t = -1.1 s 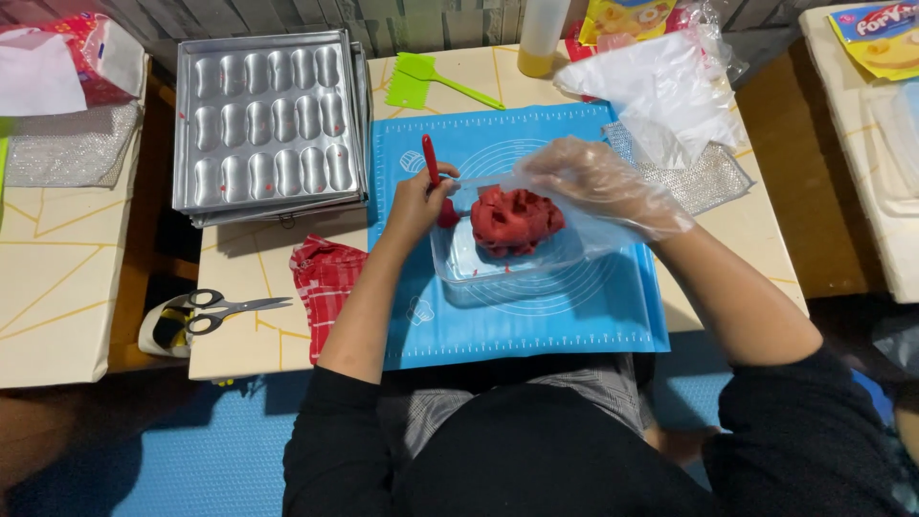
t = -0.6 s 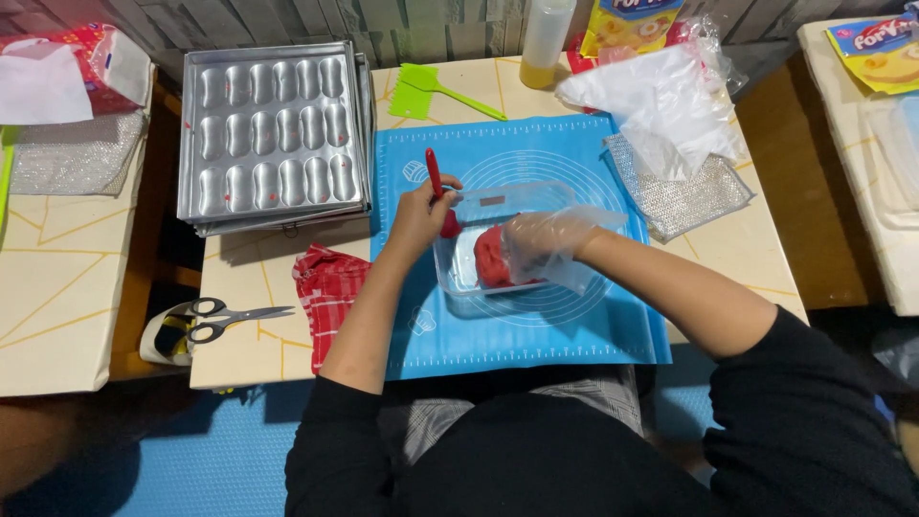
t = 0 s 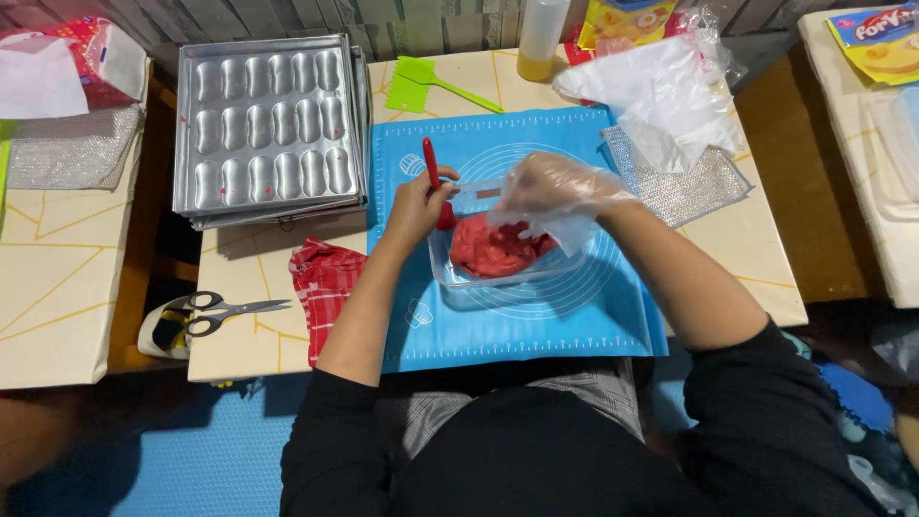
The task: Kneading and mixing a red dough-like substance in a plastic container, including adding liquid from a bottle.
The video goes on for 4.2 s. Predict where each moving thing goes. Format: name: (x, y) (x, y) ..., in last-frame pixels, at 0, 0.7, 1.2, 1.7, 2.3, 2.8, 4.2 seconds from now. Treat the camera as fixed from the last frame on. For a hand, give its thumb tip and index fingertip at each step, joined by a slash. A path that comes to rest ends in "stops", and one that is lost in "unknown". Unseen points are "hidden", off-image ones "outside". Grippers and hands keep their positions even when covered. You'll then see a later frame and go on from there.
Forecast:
squeeze bottle of yellow liquid: (541, 36) (541, 36) (541, 36) (541, 36) (541, 36) outside outside
clear plastic glove: (557, 198) (588, 185) (618, 134) (597, 118) (464, 76) (399, 101) (388, 63)
left hand: (448, 186)/(457, 176) (450, 186)/(458, 174) (412, 189)/(368, 150) (460, 97)/(454, 101) (337, 57)/(341, 57) (338, 76)/(341, 76) (340, 24)/(341, 21)
right hand: (492, 216)/(507, 214) (523, 184)/(519, 139) (682, 86)/(579, 59) (634, 65)/(540, 57) (588, 62)/(587, 49) (527, 31)/outside outside

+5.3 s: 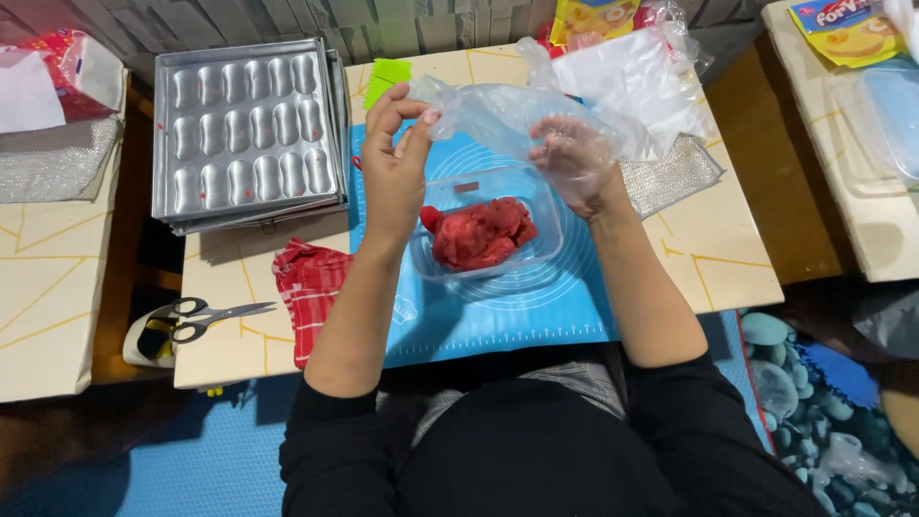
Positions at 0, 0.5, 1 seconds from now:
clear plastic glove: (531, 126) (602, 113) (632, 167)
left hand: (434, 120)/(435, 118) (437, 140)/(404, 89) (620, 278)/(614, 234)
right hand: (553, 144)/(550, 124) (579, 145)/(608, 68) (636, 197)/(659, 133)

